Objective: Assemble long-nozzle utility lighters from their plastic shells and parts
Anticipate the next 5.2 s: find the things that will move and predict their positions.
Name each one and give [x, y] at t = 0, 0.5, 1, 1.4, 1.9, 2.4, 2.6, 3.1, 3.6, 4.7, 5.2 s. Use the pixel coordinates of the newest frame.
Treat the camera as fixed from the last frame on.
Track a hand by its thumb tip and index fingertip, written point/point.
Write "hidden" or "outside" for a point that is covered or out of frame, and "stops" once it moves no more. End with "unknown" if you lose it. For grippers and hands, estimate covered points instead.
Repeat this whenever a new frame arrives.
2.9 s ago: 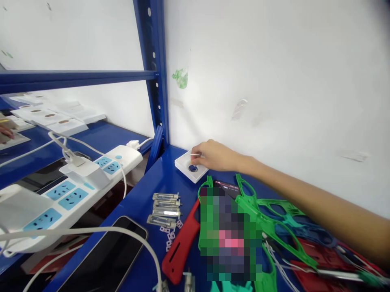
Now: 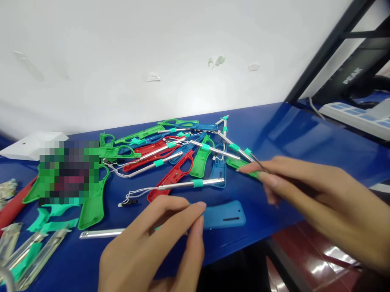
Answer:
blue long-nozzle lighter: [206, 217] [206, 217] [206, 217] [206, 217] [206, 217] [206, 217] [206, 217] [206, 217] [206, 217] [180, 220] [173, 224]
screwdriver with clear purple and red handle: [268, 172] [254, 208] [233, 210] [234, 211] [234, 211] [234, 211] [252, 197] [269, 191] [274, 193] [276, 191] [319, 183]
right hand: [262, 179]/[241, 174] [254, 215]/[235, 210] [244, 214]/[229, 214] [243, 215]/[228, 214] [243, 216]/[228, 213] [245, 215]/[229, 215] [255, 203]/[245, 201] [253, 187]/[247, 190] [254, 187]/[248, 191] [257, 187]/[249, 186] [318, 182]/[291, 167]

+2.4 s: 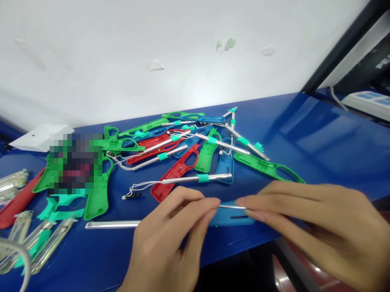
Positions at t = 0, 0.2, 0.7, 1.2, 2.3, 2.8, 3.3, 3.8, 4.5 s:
blue long-nozzle lighter: [217, 217] [217, 217] [217, 217] [217, 217] [189, 213] [180, 218] [173, 220] stops
screwdriver with clear purple and red handle: [244, 208] [265, 194] [284, 188] [289, 190] [292, 188] [345, 181] [349, 185] [320, 183] [317, 184]
left hand: [199, 205]/[219, 206] [200, 209]/[219, 209] [233, 204]/[257, 209] [240, 205]/[256, 208] [239, 210]/[256, 208] [240, 215]/[247, 202] [233, 211]/[245, 199] stops
right hand: [256, 213]/[237, 212] [268, 201]/[256, 198] [265, 184]/[257, 186] [266, 183]/[258, 187] [269, 184]/[260, 182] [344, 180]/[310, 162] [301, 185]/[302, 192] [287, 185]/[298, 180] [292, 189]/[297, 181]

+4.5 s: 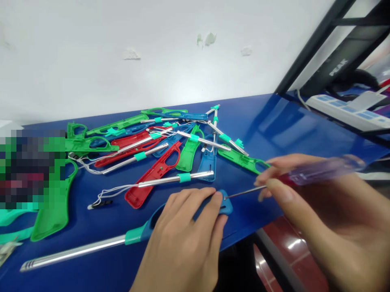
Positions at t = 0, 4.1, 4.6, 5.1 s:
screwdriver with clear purple and red handle: [289, 178] hidden hidden [151, 200]

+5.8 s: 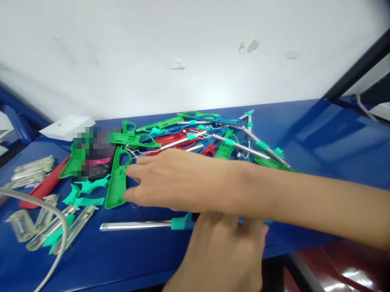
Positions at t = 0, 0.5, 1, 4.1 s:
left hand: [257, 221]/[266, 202] [258, 222]/[262, 209] [260, 217]/[267, 207] [261, 222]/[264, 210]

